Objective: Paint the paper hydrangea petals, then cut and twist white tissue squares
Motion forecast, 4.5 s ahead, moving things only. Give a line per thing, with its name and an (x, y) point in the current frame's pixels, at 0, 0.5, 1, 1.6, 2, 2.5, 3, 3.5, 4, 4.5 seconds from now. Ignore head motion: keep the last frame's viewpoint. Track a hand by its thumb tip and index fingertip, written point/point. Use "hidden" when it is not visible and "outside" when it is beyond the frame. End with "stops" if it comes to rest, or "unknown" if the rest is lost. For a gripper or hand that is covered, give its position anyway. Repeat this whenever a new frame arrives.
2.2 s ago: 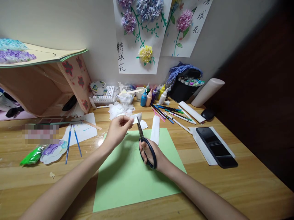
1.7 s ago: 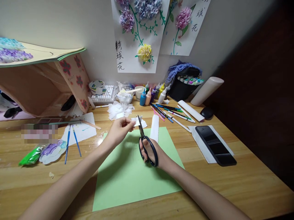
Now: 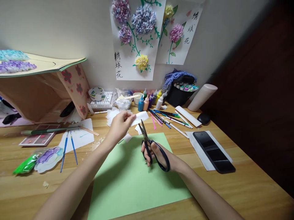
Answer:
black-handled scissors: (151, 148) (151, 147) (150, 146) (150, 146) (152, 141) (161, 134) (149, 147) (149, 146) (149, 146) (155, 138)
long folded white tissue strip: (139, 118) (143, 122) (143, 122) (143, 124) (143, 126) (143, 130) (139, 120) (140, 121) (141, 123) (142, 130)
left hand: (135, 115)/(133, 120) (139, 119)/(136, 123) (139, 119)/(135, 123) (142, 120)/(137, 125) (144, 122)/(138, 127) (143, 126)/(137, 131) (135, 118)/(131, 122) (138, 119)/(134, 123) (142, 121)/(136, 126) (148, 126)/(141, 131)
right hand: (153, 141)/(143, 152) (153, 139)/(145, 151) (149, 142)/(145, 152) (148, 141)/(144, 151) (148, 134)/(145, 144) (152, 129)/(152, 135) (152, 141)/(142, 152) (147, 144)/(145, 151) (148, 143)/(144, 151) (151, 133)/(147, 142)

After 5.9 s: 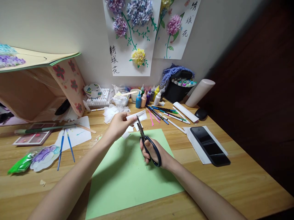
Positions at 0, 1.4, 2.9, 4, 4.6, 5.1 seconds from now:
black-handled scissors: (146, 143) (146, 139) (164, 128) stops
layered white tissue square: hidden hidden hidden hidden (145, 130) (136, 124)
left hand: (139, 117)/(135, 121) (143, 120)/(136, 124) (144, 143)/(143, 145) (137, 133)/(136, 120) (132, 137)/(134, 139) (135, 137)/(135, 140)
right hand: (145, 139)/(142, 148) (140, 137)/(141, 144) (152, 130)/(150, 131) (144, 133)/(145, 134) (145, 131)/(146, 133) (137, 124)/(137, 126)

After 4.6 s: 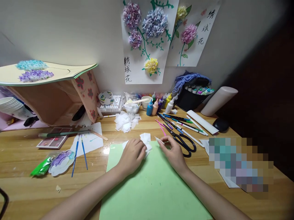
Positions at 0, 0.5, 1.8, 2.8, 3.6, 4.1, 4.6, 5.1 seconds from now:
layered white tissue square: (158, 141) (149, 133) (144, 143) (145, 146) stops
left hand: (145, 148)/(147, 149) (148, 148)/(148, 151) (143, 144)/(142, 145) (144, 146)/(142, 144) (145, 146)/(143, 142) (145, 146)/(142, 143) (147, 150)/(145, 145) (147, 149)/(145, 146)
right hand: (158, 142)/(159, 144) (150, 134)/(149, 135) (147, 144)/(144, 145) (146, 146)/(146, 146) (146, 147)/(146, 145) (147, 145)/(147, 145) stops

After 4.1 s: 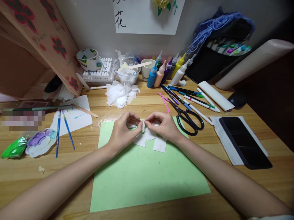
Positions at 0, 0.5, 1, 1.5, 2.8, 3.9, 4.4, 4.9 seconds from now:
layered white tissue square: (143, 125) (145, 124) (145, 125) (145, 127) (143, 121) (142, 123) (143, 120) (144, 119)
left hand: (143, 124)/(139, 120) (145, 129)/(142, 123) (145, 128)/(143, 124) (144, 127)/(145, 129) (141, 121)/(143, 121) (142, 123)/(141, 124) (142, 124)/(142, 125) (136, 119)/(135, 122)
right hand: (145, 123)/(145, 123) (146, 121)/(147, 122) (146, 122)/(147, 124) (148, 124)/(146, 125) (146, 120)/(143, 120) (144, 122)/(143, 123) (145, 122)/(146, 122) (153, 114)/(156, 115)

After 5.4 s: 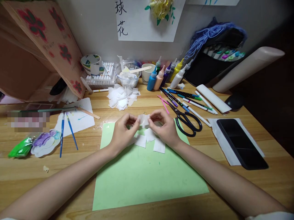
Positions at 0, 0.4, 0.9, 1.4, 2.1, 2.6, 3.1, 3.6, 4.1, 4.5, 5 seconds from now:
left hand: (139, 120)/(137, 123) (140, 121)/(143, 120) (143, 124)/(142, 122) (142, 124)/(141, 125) (140, 124)/(139, 124) (140, 124)/(139, 124) (140, 124)/(139, 125) (143, 125)/(141, 124) (142, 124)/(140, 124) (142, 124)/(141, 125) (144, 126)/(142, 125)
right hand: (151, 118)/(153, 117) (146, 123)/(144, 121) (144, 125)/(143, 124) (144, 125)/(142, 124) (143, 127)/(143, 125) (143, 126)/(144, 125) (143, 126)/(144, 125) (143, 125)/(143, 122) (143, 125)/(141, 122) (143, 125)/(142, 123) (143, 124)/(144, 123)

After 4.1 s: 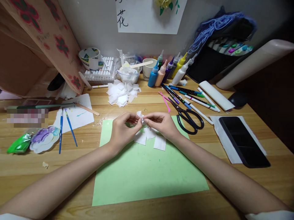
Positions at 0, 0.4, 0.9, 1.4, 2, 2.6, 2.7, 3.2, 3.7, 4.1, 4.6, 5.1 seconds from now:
layered white tissue square: (141, 117) (141, 117) (143, 117) (143, 114) (144, 111) (141, 115) (140, 116) (143, 117) (142, 116) (142, 116) (142, 113) (142, 113)
left hand: (142, 121)/(140, 121) (142, 121)/(141, 121) (144, 122)/(142, 122) (136, 117)/(135, 119) (120, 103)/(119, 104) (135, 109)/(136, 109) (138, 113)/(140, 107) (122, 100)/(115, 95) (140, 119)/(140, 119) (140, 118)/(139, 119) (140, 117)/(139, 119) (141, 118)/(141, 114)
right hand: (143, 121)/(142, 119) (143, 121)/(143, 119) (143, 121)/(144, 120) (148, 114)/(151, 115) (149, 112)/(152, 114) (144, 118)/(144, 117) (144, 119)/(144, 118) (147, 115)/(144, 116) (146, 116)/(145, 113) (145, 118)/(146, 114) (144, 118)/(146, 115) (144, 117)/(144, 115)

